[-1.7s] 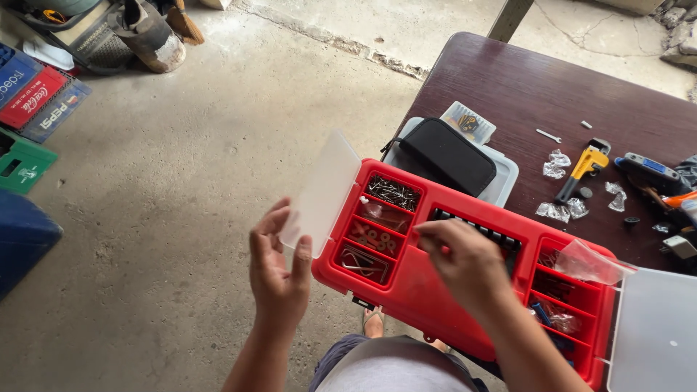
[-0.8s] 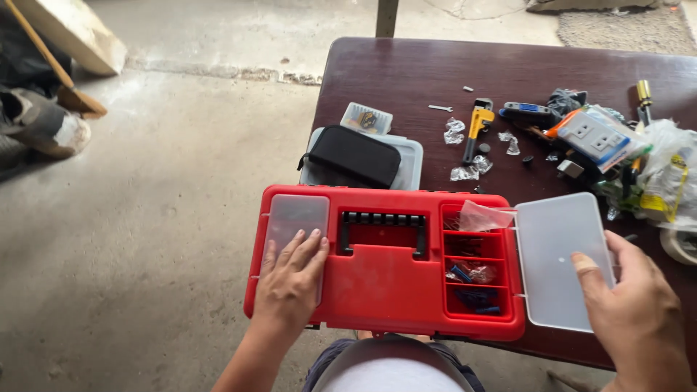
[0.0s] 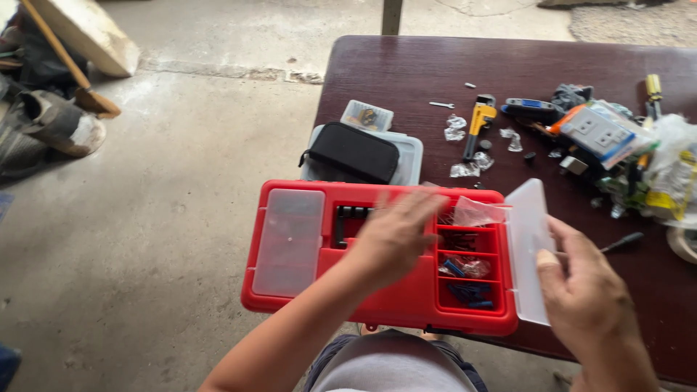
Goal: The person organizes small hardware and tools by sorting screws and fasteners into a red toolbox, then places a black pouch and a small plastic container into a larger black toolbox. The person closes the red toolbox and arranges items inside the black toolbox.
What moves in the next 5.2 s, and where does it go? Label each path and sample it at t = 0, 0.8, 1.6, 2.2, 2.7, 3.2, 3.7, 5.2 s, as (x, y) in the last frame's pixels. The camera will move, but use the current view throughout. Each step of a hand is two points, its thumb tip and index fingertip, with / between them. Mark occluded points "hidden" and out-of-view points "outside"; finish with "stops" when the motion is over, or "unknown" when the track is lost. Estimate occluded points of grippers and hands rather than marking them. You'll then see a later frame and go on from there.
red and black toolbox: (379, 257) (370, 250) (377, 252) (373, 251) (375, 251) (376, 251) (373, 232) (374, 246)
left hand: (433, 239)/(447, 198) (462, 235)/(459, 228) (432, 215)/(441, 191) (434, 239)/(444, 225) (255, 221)/(234, 215) (242, 220)/(265, 212) (167, 148)/(239, 162) (377, 189)/(367, 163)
right hand: (545, 257)/(549, 220) (459, 266)/(482, 223) (429, 269)/(451, 229) (429, 273)/(429, 252) (512, 275)/(518, 234) (542, 272)/(523, 237) (646, 211)/(533, 194) (492, 165)/(496, 149)

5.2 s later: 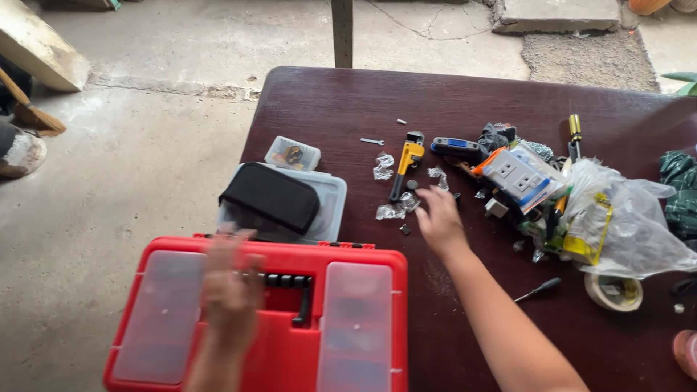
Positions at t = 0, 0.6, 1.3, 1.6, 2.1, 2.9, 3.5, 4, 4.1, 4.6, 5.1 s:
clear-lidded tool kit case: (285, 207) (285, 207) (285, 207) (285, 207) (285, 207) (285, 207) (285, 207) (285, 207) (285, 207) (291, 212) (291, 226)
black zippered pouch: (270, 198) (270, 198) (270, 198) (270, 198) (270, 198) (270, 198) (270, 198) (272, 194) (282, 199) (290, 170) (327, 128)
small round black cap: (412, 185) (411, 183) (415, 203) (417, 215) (421, 239) (41, 365) (57, 223) hidden hidden hidden hidden
small round black knob: (456, 196) (456, 196) (456, 196) (462, 195) (426, 242) (37, 370) (58, 226) hidden hidden hidden hidden
left hand: (256, 262)/(248, 231) (322, 265)/(317, 242) (317, 261)/(319, 248) (315, 263)/(318, 251) (315, 274)/(314, 263) (24, 369)/(15, 363) (71, 228)/(84, 222) (223, 189)/(245, 170) (240, 212)/(267, 179) (265, 173)/(318, 148) (308, 136)/(351, 117)
right hand: (418, 208)/(420, 192) (407, 191)/(409, 172) (474, 171)/(468, 181) (454, 196)/(456, 192) (437, 218)/(411, 218) (107, 322)/(95, 317) (91, 260)/(115, 244) (178, 211)/(216, 218) (200, 212)/(236, 229) (261, 237)/(273, 261) (275, 248)/(277, 265)

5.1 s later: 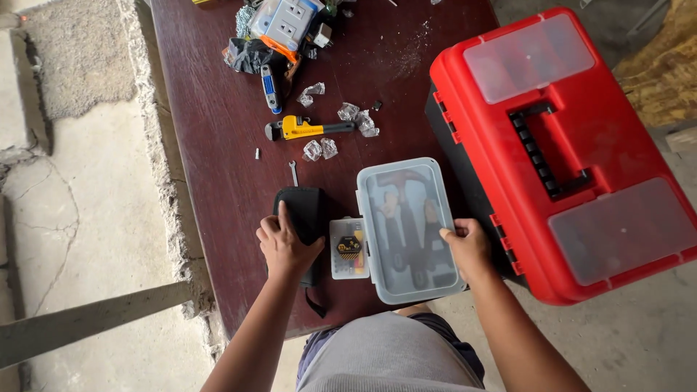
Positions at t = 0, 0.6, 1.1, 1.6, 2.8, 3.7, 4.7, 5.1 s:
clear-lidded tool kit case: (411, 231) (406, 232) (379, 235) (379, 235) (379, 235) (379, 236) (405, 236) (406, 236)
small round black cap: hidden hidden hidden (359, 198) (365, 183) (365, 183) hidden hidden
small round black knob: hidden hidden hidden (372, 196) (365, 183) (365, 183) hidden hidden
left hand: (322, 243)/(280, 204) (370, 233)/(354, 208) (335, 171)/(333, 158) (350, 192)/(360, 185) (349, 185)/(352, 162) (290, 215)/(268, 194) (439, 224)/(437, 178) (447, 228)/(437, 169)
right hand: (443, 231)/(455, 222) (441, 237)/(459, 230) (338, 244)/(339, 215) (372, 205)/(373, 182) (387, 188)/(383, 178) (442, 237)/(449, 220) (448, 279)/(453, 264) (448, 278)/(453, 275)

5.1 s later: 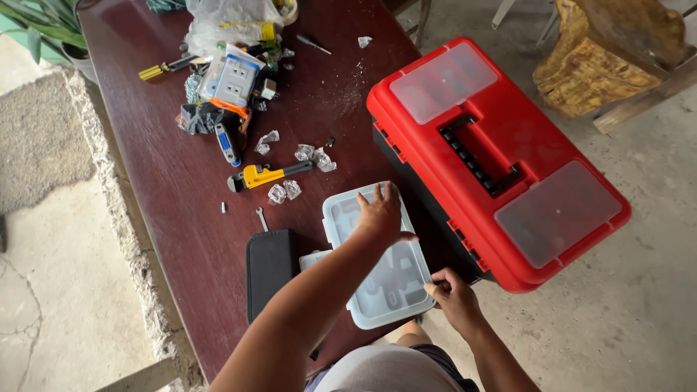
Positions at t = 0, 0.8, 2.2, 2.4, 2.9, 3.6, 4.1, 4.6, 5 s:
red and black toolbox: (495, 166) (495, 166) (483, 170) (481, 170) (479, 170) (473, 168) (480, 154) (483, 158) (465, 161)
clear-lidded tool kit case: (378, 255) (376, 253) (396, 245) stops
left hand: (416, 239)/(395, 186) (418, 245)/(397, 187) (525, 151)/(496, 128) (532, 132)/(504, 104) (523, 124)/(488, 112) (527, 139)/(508, 95) (527, 96)/(503, 83) (532, 95)/(506, 83) (538, 174)/(540, 188)
right hand: (426, 287)/(431, 283) (429, 286)/(430, 281) (639, 168)/(622, 167) (596, 137)/(579, 137) (517, 91)/(503, 97) (545, 94)/(537, 103) (537, 71)/(528, 66) (432, 88)/(385, 89) (413, 64)/(372, 79)

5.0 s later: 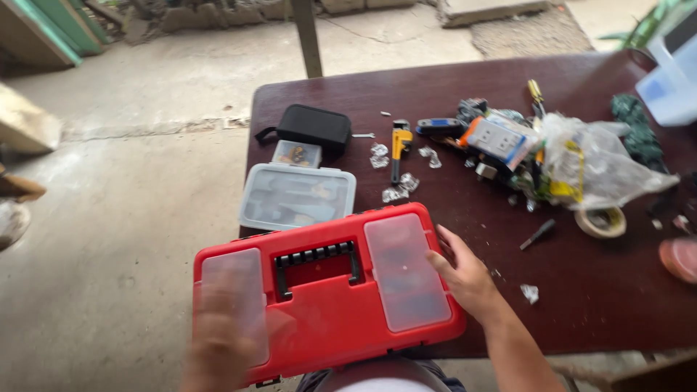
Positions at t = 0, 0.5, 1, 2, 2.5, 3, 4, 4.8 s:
red and black toolbox: (327, 292) (365, 293) (452, 256) (450, 237) (445, 232) (441, 233) (449, 256) (449, 256)
clear-lidded tool kit case: (296, 198) (296, 198) (296, 198) (296, 198) (296, 198) (296, 198) (293, 199) (189, 261)
black tray with handle: hidden hidden (446, 289) (446, 289) (446, 289) (446, 289) (446, 289) (448, 171)
left hand: (261, 312)/(238, 272) (257, 308)/(240, 292) (226, 196)/(291, 202) (350, 141)/(356, 155) (344, 167)/(361, 177) (327, 167)/(336, 182) (254, 191)/(259, 200) (107, 283)/(122, 284)
right hand: (429, 252)/(441, 227) (499, 275)/(488, 248) outside/(604, 214) (515, 156)/(524, 159) (546, 169)/(526, 176) (561, 176)/(546, 184) (469, 293)/(472, 266) (453, 165)/(452, 150)

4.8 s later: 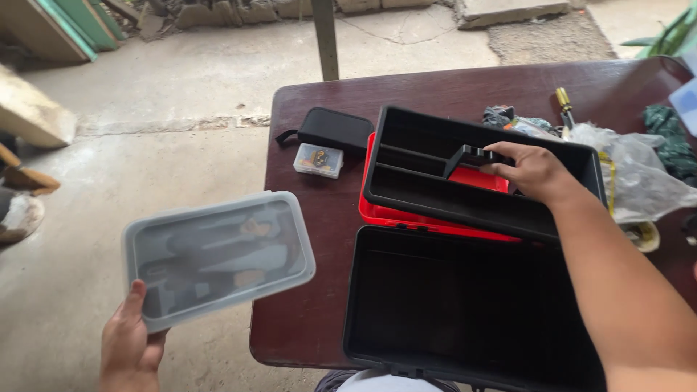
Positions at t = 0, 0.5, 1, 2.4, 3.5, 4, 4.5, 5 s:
clear-lidded tool kit case: (218, 259) (389, 278) (494, 303) (471, 311) (474, 304) (487, 310) stops
small clear plastic container: (318, 160) (318, 160) (318, 160) (318, 160) (342, 196) (421, 282) (388, 321) (388, 297)
left hand: (137, 280)/(150, 281) (294, 271)/(307, 277) (426, 291)/(424, 290) (379, 211)/(387, 197) (355, 201)/(334, 166) (403, 276)/(387, 265) (339, 153)/(337, 170) (339, 124)/(337, 146)
right hand: (485, 169)/(483, 153) (490, 193)/(489, 181) (527, 281)/(539, 283) (495, 325)/(513, 308) (495, 308)/(524, 294) (406, 282)/(418, 268) (384, 326)/(377, 316) (385, 296)/(398, 303)

